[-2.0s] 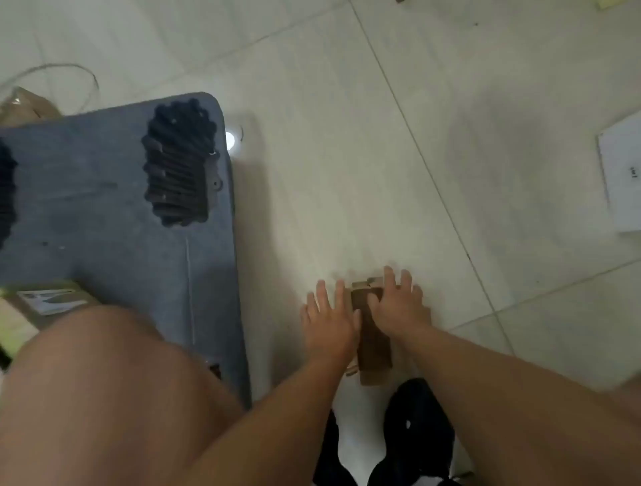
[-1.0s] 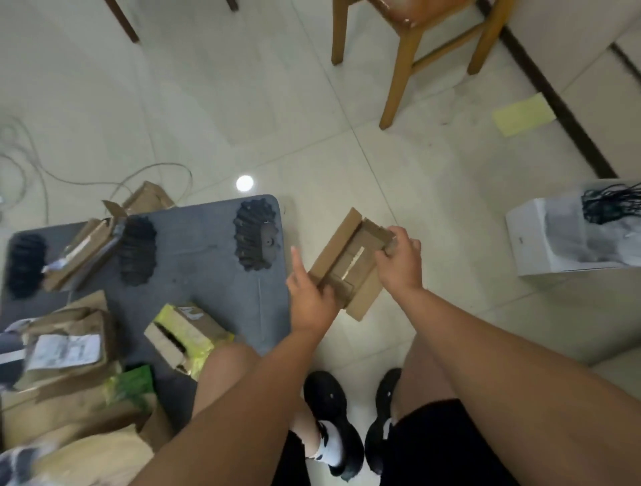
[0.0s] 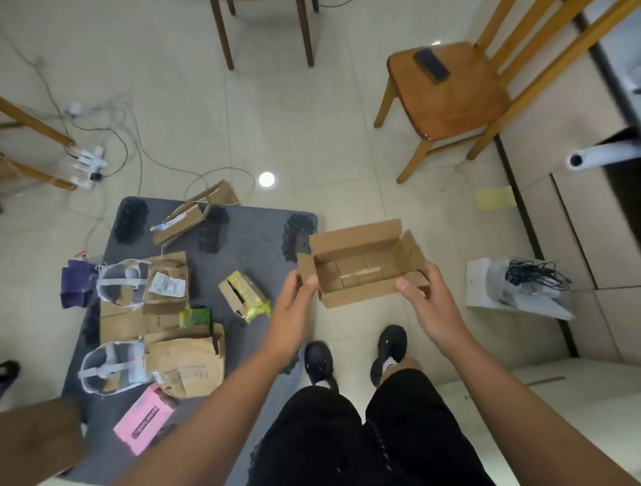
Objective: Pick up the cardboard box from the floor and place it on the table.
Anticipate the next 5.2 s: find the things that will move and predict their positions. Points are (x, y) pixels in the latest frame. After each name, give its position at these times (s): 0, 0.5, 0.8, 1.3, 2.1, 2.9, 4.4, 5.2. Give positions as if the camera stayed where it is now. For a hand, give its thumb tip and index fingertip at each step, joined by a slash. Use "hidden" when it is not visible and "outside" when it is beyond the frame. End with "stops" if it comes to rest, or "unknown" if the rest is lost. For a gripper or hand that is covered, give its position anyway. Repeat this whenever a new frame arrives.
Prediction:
small brown cardboard box with white label: (361, 265) (469, 192) (482, 148) (423, 53) outside outside outside outside
left hand: (317, 279)/(326, 273) (463, 219)/(424, 205) (470, 168)/(438, 164) (401, 58)/(374, 53) outside outside outside outside
right hand: (393, 280)/(407, 260) (496, 210)/(510, 186) (502, 167)/(520, 146) (445, 68)/(460, 49) outside outside outside outside

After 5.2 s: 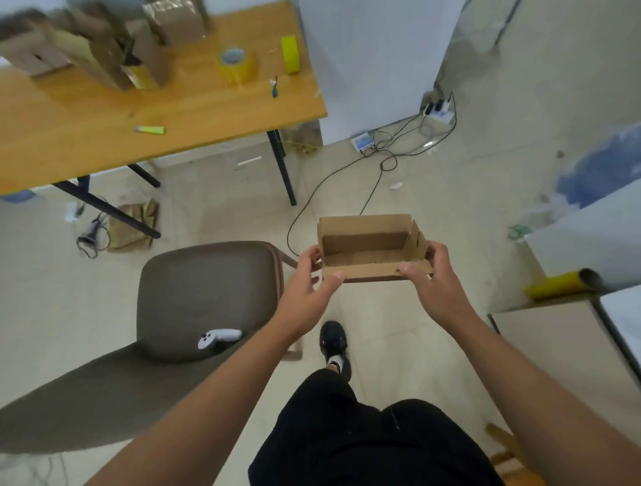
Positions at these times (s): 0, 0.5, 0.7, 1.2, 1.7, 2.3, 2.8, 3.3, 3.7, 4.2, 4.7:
small brown cardboard box with white label: (371, 248) (306, 142) (294, 116) (281, 45) (242, 17) (153, 47) (160, 71) (170, 78) (164, 83) (129, 99) (137, 97)
left hand: (344, 271)/(326, 244) (280, 156)/(269, 153) (270, 133)/(257, 129) (265, 52)/(250, 54) (224, 24)/(210, 25) (123, 44)/(124, 49) (138, 72)/(139, 74) (157, 89)/(151, 82) (144, 89)/(145, 80) (108, 102)/(104, 91) (117, 102)/(108, 93)
right hand: (404, 264)/(416, 245) (333, 146)/(346, 133) (320, 118)/(330, 107) (305, 45)/(312, 45) (264, 17)/(272, 20) (173, 55)/(190, 51) (176, 81)/(189, 72) (173, 86)/(189, 65) (175, 94)/(187, 73) (153, 104)/(157, 84) (157, 107)/(164, 83)

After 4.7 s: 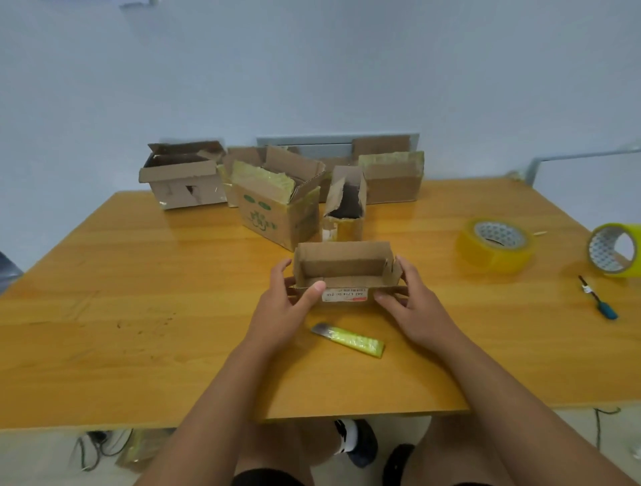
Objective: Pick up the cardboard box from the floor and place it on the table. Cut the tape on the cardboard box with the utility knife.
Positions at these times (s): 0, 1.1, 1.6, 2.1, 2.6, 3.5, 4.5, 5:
small brown cardboard box with white label: (346, 272) (298, 245) (282, 249) (279, 256) (308, 248) (319, 255) (324, 257) (324, 257)
yellow utility knife: (349, 340) (349, 340) (349, 340) (354, 333) (350, 238) (335, 238) (337, 240) (335, 247)
left hand: (322, 280)/(293, 255) (273, 264)/(260, 228) (285, 253)/(273, 229) (274, 253)/(263, 220) (305, 243)/(292, 218) (306, 231)/(294, 204) (306, 233)/(300, 209) (305, 234)/(299, 210)
right hand: (374, 292)/(393, 253) (341, 268)/(334, 282) (335, 294)/(341, 277) (349, 337)/(349, 325) (335, 264)/(341, 228) (328, 240)/(331, 216) (332, 239)/(334, 224) (330, 244)/(332, 230)

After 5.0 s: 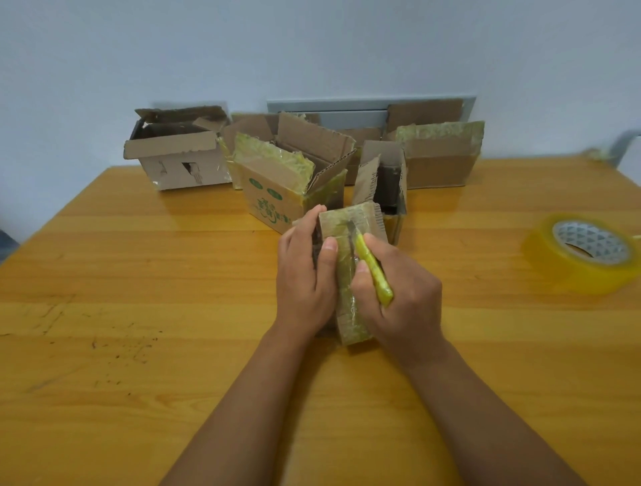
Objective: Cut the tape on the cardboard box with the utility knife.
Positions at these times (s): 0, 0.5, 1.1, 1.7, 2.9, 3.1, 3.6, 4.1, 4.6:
small brown cardboard box with white label: (352, 273) (351, 272) (350, 273) (346, 272) (345, 272) (343, 272) (342, 278) (300, 327) (292, 334)
yellow utility knife: (371, 264) (379, 272) (372, 272) (367, 277) (375, 301) (386, 308) (391, 325) (353, 361) (352, 354)
narrow open cardboard box with yellow tape: (381, 184) (381, 184) (381, 184) (381, 184) (381, 184) (381, 184) (384, 202) (386, 213) (386, 213)
left hand: (326, 239)/(319, 206) (326, 241)/(318, 206) (324, 241)/(316, 209) (320, 240)/(310, 208) (322, 246)/(299, 212) (317, 245)/(292, 213) (305, 248)/(281, 217) (253, 289)/(235, 265) (329, 377)/(310, 311)
right hand: (364, 259)/(365, 237) (371, 265)/(372, 243) (365, 268)/(365, 245) (361, 278)/(360, 257) (371, 303)/(363, 277) (380, 308)/(370, 284) (382, 323)/(372, 299) (342, 370)/(326, 346) (346, 362)/(331, 360)

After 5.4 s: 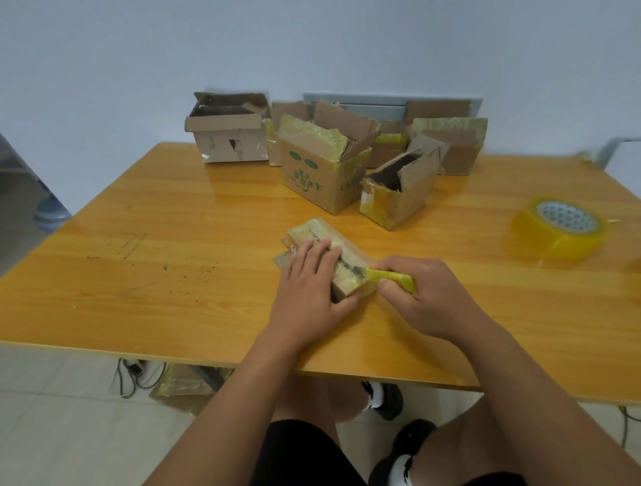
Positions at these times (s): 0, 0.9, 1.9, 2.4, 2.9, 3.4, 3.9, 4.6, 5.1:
small brown cardboard box with white label: (325, 261) (328, 259) (341, 263) (341, 259) stops
yellow utility knife: (386, 278) (397, 264) (436, 262) (433, 272) (429, 272) (426, 271) (420, 266) (409, 263) (404, 264)
left hand: (361, 288)/(337, 246) (370, 294)/(347, 259) (394, 277)/(370, 262) (385, 279)/(370, 256) (384, 276)/(371, 252) (383, 276)/(367, 251) (388, 272)/(368, 253) (382, 270)/(369, 248) (383, 271)/(369, 248)
right hand: (381, 279)/(366, 273) (376, 254)/(368, 219) (439, 252)/(421, 239) (423, 267)/(415, 255) (420, 268)/(416, 250) (418, 270)/(418, 249) (418, 269)/(417, 252) (411, 268)/(412, 254) (406, 271)/(410, 254)

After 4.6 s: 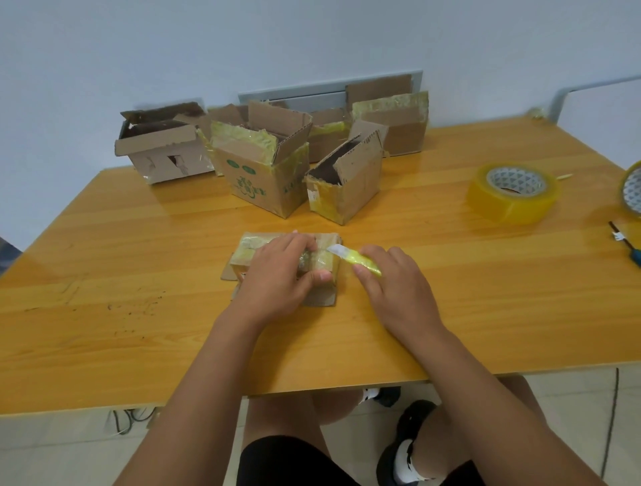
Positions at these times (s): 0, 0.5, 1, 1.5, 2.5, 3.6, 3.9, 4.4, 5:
small brown cardboard box with white label: (283, 266) (283, 266) (284, 266) (283, 266) (283, 264) (286, 260) (283, 259) (302, 260) (284, 272)
yellow utility knife: (357, 260) (351, 261) (353, 266) (350, 273) (361, 278) (360, 254) (354, 271) (346, 241) (337, 240)
left hand: (330, 271)/(314, 251) (330, 272)/(315, 250) (330, 272)/(316, 250) (330, 271)/(316, 248) (328, 271)/(314, 250) (317, 281)/(307, 265) (318, 272)/(303, 268) (303, 290)/(304, 280) (276, 272)/(287, 251)
right hand: (357, 265)/(359, 248) (353, 268)/(357, 249) (354, 275)/(359, 255) (349, 288)/(360, 270) (361, 289)/(369, 271) (353, 259)/(359, 257) (352, 277)/(359, 270) (346, 246)/(346, 250) (336, 246)/(336, 254)

